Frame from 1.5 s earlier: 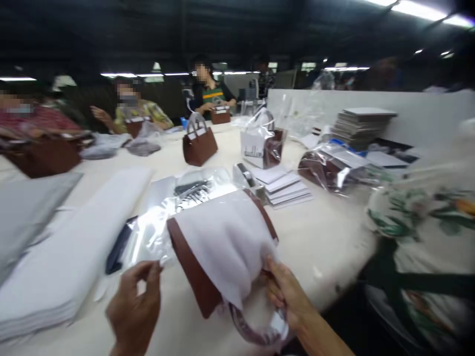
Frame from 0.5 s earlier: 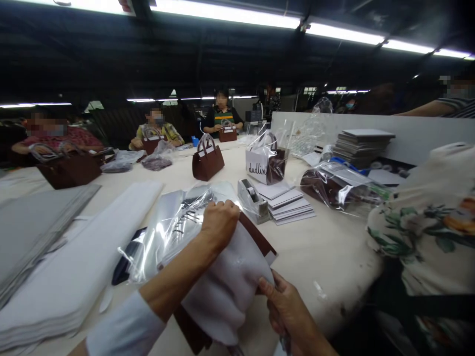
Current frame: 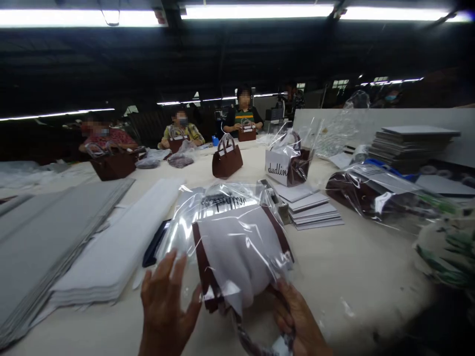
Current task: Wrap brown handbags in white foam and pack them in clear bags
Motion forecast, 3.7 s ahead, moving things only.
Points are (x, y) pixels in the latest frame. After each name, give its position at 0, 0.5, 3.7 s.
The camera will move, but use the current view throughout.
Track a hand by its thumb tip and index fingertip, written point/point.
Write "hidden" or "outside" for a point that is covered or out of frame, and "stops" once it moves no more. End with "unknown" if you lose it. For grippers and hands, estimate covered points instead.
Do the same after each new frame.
brown handbag wrapped in white foam: (241, 255) (211, 252) (183, 258)
clear plastic bag with logo: (226, 232) (213, 231) (174, 239)
left hand: (203, 281)/(192, 257) (183, 299)/(188, 299) (165, 284)/(167, 281)
right hand: (278, 278)/(273, 282) (245, 263)/(245, 269) (256, 315)/(260, 310)

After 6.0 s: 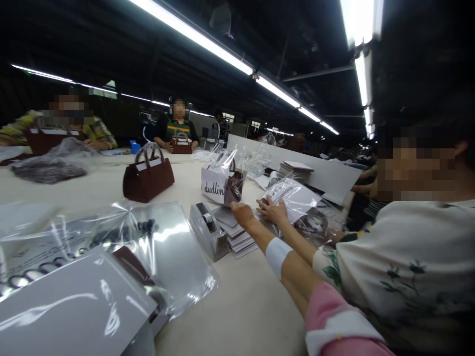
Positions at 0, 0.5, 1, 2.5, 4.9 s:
clear plastic bag with logo: hidden (8, 348) outside outside outside
white cardboard sheet with brown back: hidden hidden (274, 326) hidden outside

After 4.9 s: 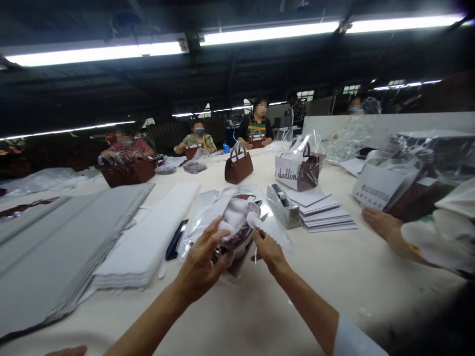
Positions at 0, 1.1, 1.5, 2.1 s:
brown handbag wrapped in white foam: (234, 225) (242, 223) (237, 219) (227, 212)
clear plastic bag with logo: (226, 222) (241, 217) (237, 213) (231, 206)
white cardboard sheet: (212, 213) (233, 200) (219, 208) (192, 223)
white cardboard sheet with brown back: (243, 252) hidden hidden (259, 218)
right hand: (250, 226)/(251, 232) (258, 218)/(257, 223) unknown

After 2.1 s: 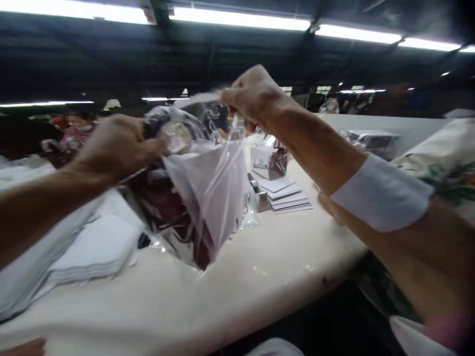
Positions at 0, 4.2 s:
brown handbag wrapped in white foam: (189, 193) (206, 248)
clear plastic bag with logo: (193, 188) (206, 245)
white cardboard sheet: (152, 203) (180, 248)
white cardboard sheet with brown back: (219, 198) (235, 250)
right hand: (211, 95)/(223, 114) (235, 204)/(237, 203)

